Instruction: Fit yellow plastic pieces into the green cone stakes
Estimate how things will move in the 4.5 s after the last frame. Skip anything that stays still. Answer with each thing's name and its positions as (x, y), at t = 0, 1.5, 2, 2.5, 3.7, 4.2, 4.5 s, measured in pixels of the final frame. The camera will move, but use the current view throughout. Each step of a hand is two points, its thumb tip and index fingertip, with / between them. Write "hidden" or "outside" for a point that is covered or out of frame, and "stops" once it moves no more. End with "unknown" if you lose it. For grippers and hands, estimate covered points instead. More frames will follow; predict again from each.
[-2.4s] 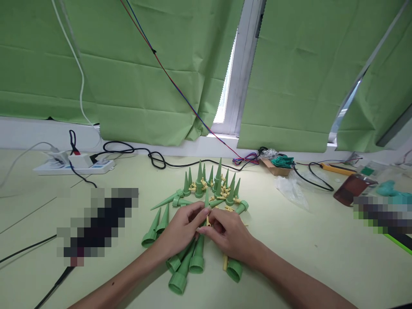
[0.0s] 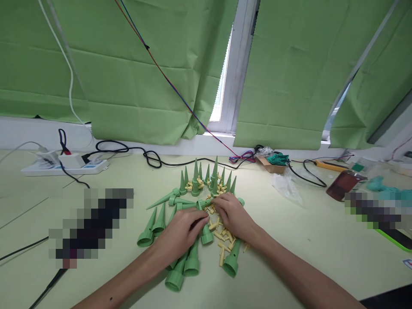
left hand: (209, 217)/(210, 225) (210, 218)/(211, 215) (210, 214)/(205, 220) (208, 211)/(204, 220) (215, 228)/(213, 219) (216, 229)/(213, 236) (215, 229)/(212, 231)
right hand: (218, 205)/(210, 206) (218, 207)/(217, 212) (216, 203)/(215, 208) (212, 209)/(208, 214) (216, 204)/(214, 209) stops

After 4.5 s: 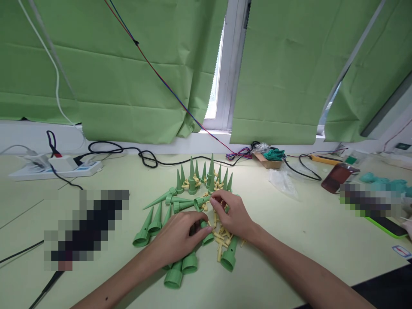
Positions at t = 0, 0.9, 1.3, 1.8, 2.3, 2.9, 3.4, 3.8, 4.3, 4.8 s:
green cone stake: (205, 231) (200, 223) (198, 221) (197, 217) (192, 210) stops
left hand: (212, 226)/(209, 228) (208, 224)/(206, 219) (206, 219)/(203, 221) (206, 214)/(201, 216) (202, 208)/(198, 208) (203, 209)/(202, 208) (204, 209)/(205, 210) (204, 209)/(207, 207) (202, 207)/(203, 209) (202, 209)/(204, 211)
right hand: (213, 200)/(211, 204) (212, 201)/(210, 205) (212, 202)/(210, 205) (212, 203)/(209, 206) (212, 204)/(207, 206) (208, 207)/(204, 210) stops

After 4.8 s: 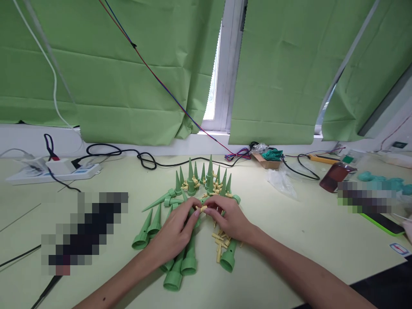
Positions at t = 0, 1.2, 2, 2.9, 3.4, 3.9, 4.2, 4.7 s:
green cone stake: (192, 214) (195, 220) (195, 221) (196, 222) (196, 223) (197, 223) (196, 223) (194, 218)
right hand: (206, 208)/(203, 210) (206, 210)/(203, 211) (206, 210)/(205, 215) (205, 213)/(208, 220) (204, 214)/(204, 218) (204, 211)/(210, 220) (205, 214)/(207, 221) (204, 217)/(203, 216)

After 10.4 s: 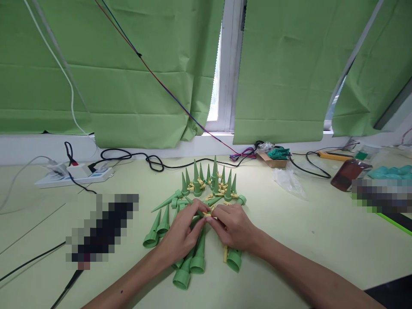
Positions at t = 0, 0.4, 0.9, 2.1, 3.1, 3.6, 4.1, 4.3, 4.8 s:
green cone stake: (196, 219) (196, 219) (196, 219) (205, 222) (216, 203) (213, 196) (208, 181) stops
yellow plastic valve piece: (207, 215) (207, 215) (207, 215) (212, 216) hidden hidden hidden hidden (205, 193)
left hand: (205, 216)/(208, 217) (204, 217)/(207, 218) (204, 216)/(206, 219) (206, 226)/(217, 200) (201, 212)/(207, 208) (200, 214)/(206, 211) stops
right hand: (211, 217)/(219, 228) (210, 218)/(218, 228) (210, 218)/(216, 228) (207, 218)/(212, 221) (220, 201)/(223, 204) (213, 192)/(217, 200) (208, 182)/(209, 187) (207, 180)/(208, 185) (207, 178)/(208, 183)

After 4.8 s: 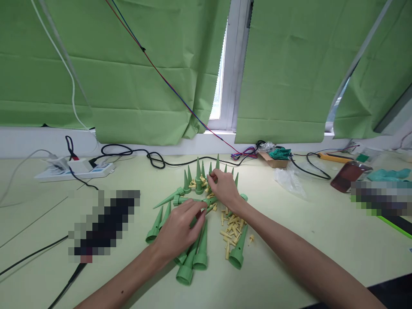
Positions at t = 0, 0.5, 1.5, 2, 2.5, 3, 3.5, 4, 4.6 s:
green cone stake: (210, 201) (210, 201) (210, 201) (210, 201) (210, 201) (203, 206) (205, 210) (205, 209) (208, 213)
left hand: (203, 212)/(209, 210) (204, 212)/(209, 209) (203, 211)/(207, 207) (203, 211)/(207, 206) (203, 209)/(204, 206) (206, 206)/(206, 201) (211, 211)/(203, 216) (210, 212)/(201, 216) (212, 210)/(205, 218)
right hand: (209, 176)/(210, 181) (208, 178)/(209, 185) (222, 199)/(213, 191) (225, 199)/(213, 196) (222, 198)/(212, 198) (218, 195)/(207, 199) (221, 196)/(215, 182) (221, 212)/(221, 208) (222, 218)/(219, 213)

